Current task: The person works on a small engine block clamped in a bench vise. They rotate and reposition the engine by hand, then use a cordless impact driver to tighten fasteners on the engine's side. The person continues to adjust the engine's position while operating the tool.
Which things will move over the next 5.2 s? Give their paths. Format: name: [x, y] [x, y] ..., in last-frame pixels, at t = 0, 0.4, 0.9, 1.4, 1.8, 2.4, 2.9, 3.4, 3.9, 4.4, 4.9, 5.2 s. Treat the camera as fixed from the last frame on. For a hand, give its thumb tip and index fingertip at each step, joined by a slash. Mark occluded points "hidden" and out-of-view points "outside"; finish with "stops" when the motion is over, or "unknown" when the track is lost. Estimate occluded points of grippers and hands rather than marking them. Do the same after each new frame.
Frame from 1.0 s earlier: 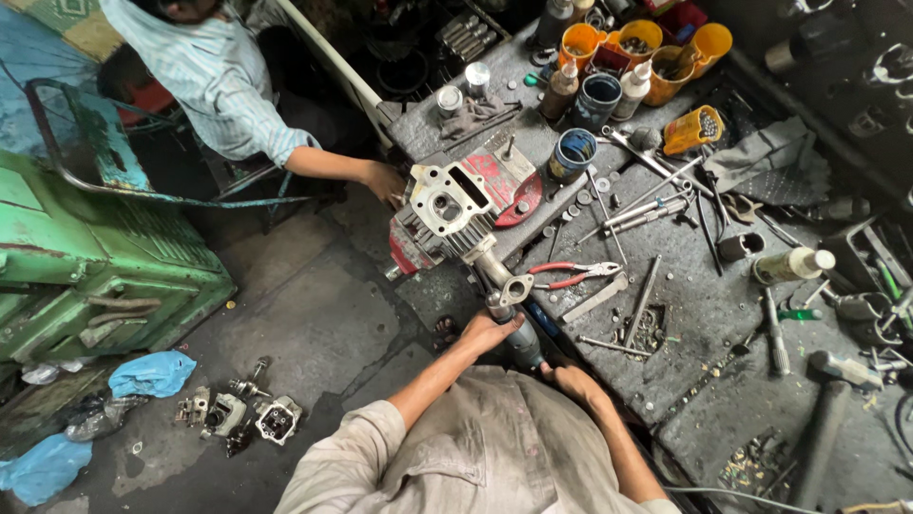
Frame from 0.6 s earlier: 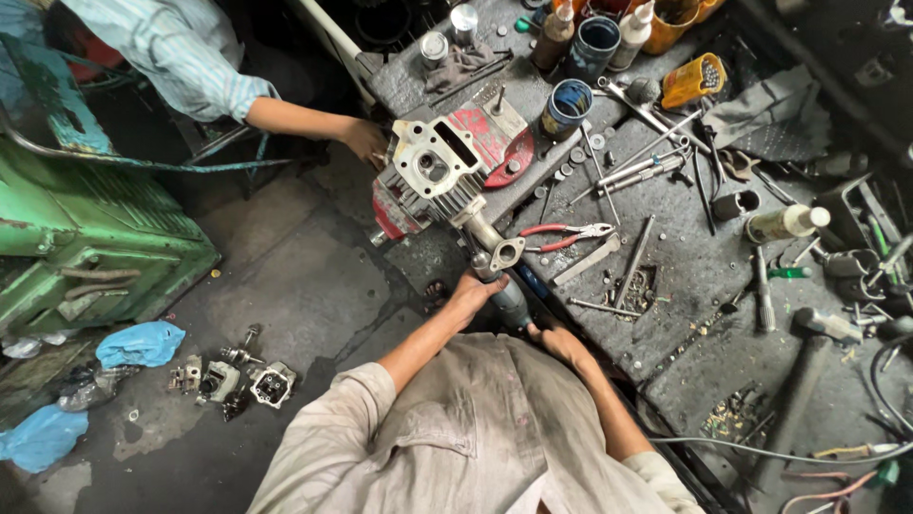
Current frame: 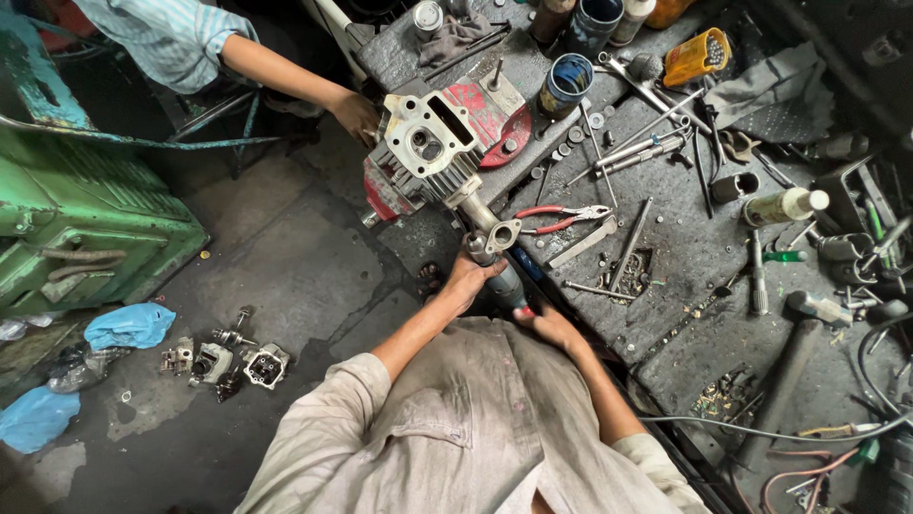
left hand: [511, 259]/[495, 234] [513, 261]/[495, 236] [501, 246]/[493, 234] [502, 245]/[495, 237] [482, 212]/[487, 228] [486, 213]/[488, 229] [502, 265]/[492, 238] [499, 268]/[492, 242] [501, 267]/[496, 248] [499, 268]/[494, 245] [494, 267]/[483, 249] [495, 266]/[485, 246]
right hand: [509, 310]/[523, 292] [501, 309]/[518, 292] [514, 304]/[525, 320] [518, 302]/[516, 293] [516, 301]/[515, 290] [515, 301]/[517, 303] [518, 298]/[517, 302] [522, 304]/[524, 301] [526, 306]/[532, 311] [526, 305]/[522, 313] [517, 313]/[514, 321] [511, 315]/[507, 324]

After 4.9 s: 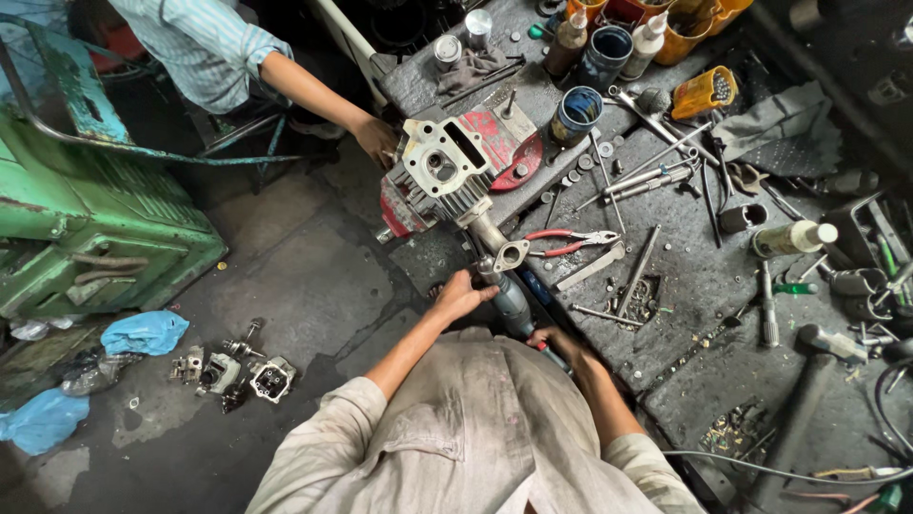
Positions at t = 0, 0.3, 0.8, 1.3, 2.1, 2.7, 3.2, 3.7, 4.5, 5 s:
left hand: [502, 288]/[492, 270] [503, 287]/[494, 267] [507, 288]/[498, 253] [505, 287]/[498, 252] [506, 291]/[491, 244] [506, 289]/[492, 250] [496, 255]/[485, 233] [478, 228]/[473, 216] stops

